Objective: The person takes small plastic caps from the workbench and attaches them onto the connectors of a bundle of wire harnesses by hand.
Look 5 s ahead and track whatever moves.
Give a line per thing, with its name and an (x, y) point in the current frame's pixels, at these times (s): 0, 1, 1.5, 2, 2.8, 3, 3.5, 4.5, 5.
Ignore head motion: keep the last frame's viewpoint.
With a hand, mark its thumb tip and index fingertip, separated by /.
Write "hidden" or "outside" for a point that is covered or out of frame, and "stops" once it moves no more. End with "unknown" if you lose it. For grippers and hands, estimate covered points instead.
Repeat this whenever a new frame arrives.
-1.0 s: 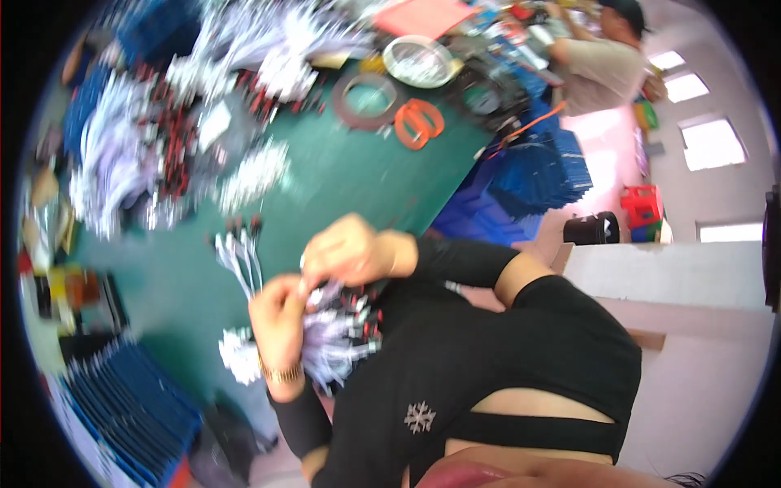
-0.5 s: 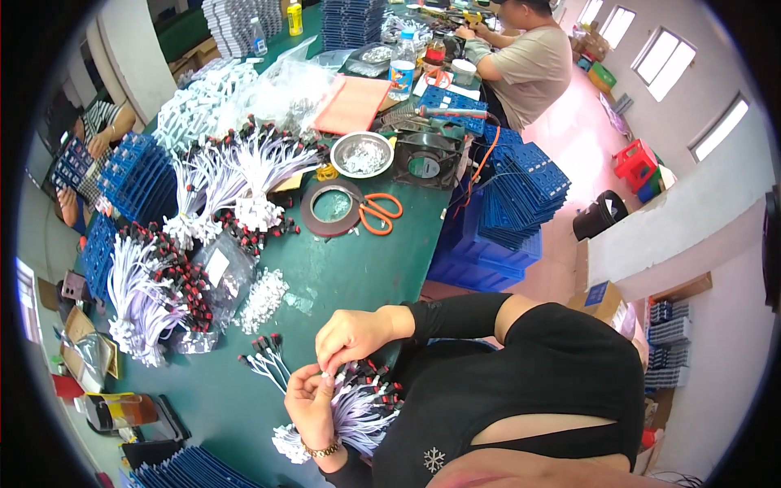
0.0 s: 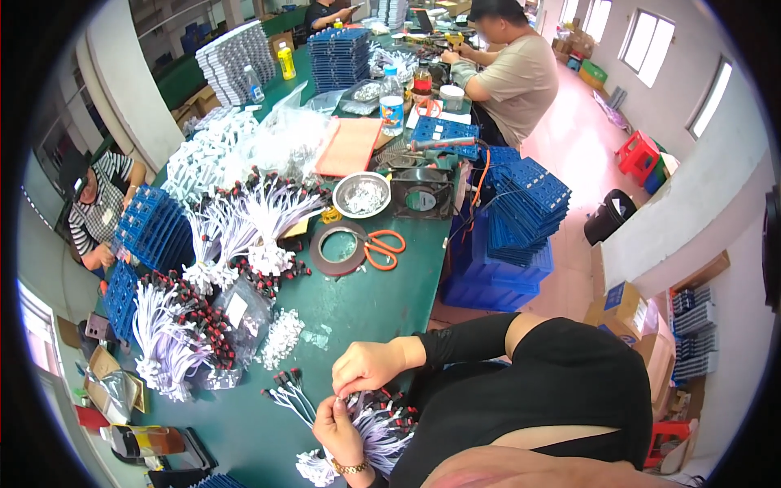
right hand: (347, 396)/(345, 394) (347, 398)/(343, 395) (332, 387)/(334, 386) (329, 390)/(330, 391) (332, 394)/(331, 393) (332, 394)/(333, 391) (338, 401)/(338, 399) (331, 397)/(332, 396) (331, 395)/(332, 395)

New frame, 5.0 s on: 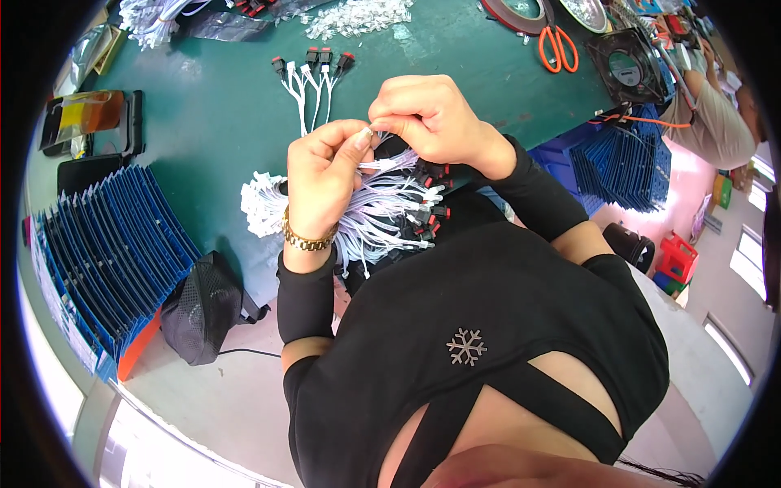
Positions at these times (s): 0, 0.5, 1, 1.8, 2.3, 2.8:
small translucent plastic cap: (369, 128) (368, 128) (371, 123) (337, 126) (360, 117) (297, 71)
white wire harness with red-black switch: (365, 155) (367, 151) (365, 146) (341, 146) (350, 142) (299, 82)
left hand: (366, 134)/(375, 135) (365, 133)/(373, 130) (365, 128)/(377, 128) (336, 148)/(319, 121) (324, 134)/(334, 122) (323, 97)/(302, 102)
right hand: (379, 121)/(381, 122) (375, 125)/(377, 124) (377, 106)/(382, 124) (408, 79)/(408, 92) (408, 81)/(404, 78) (376, 150)/(355, 141)

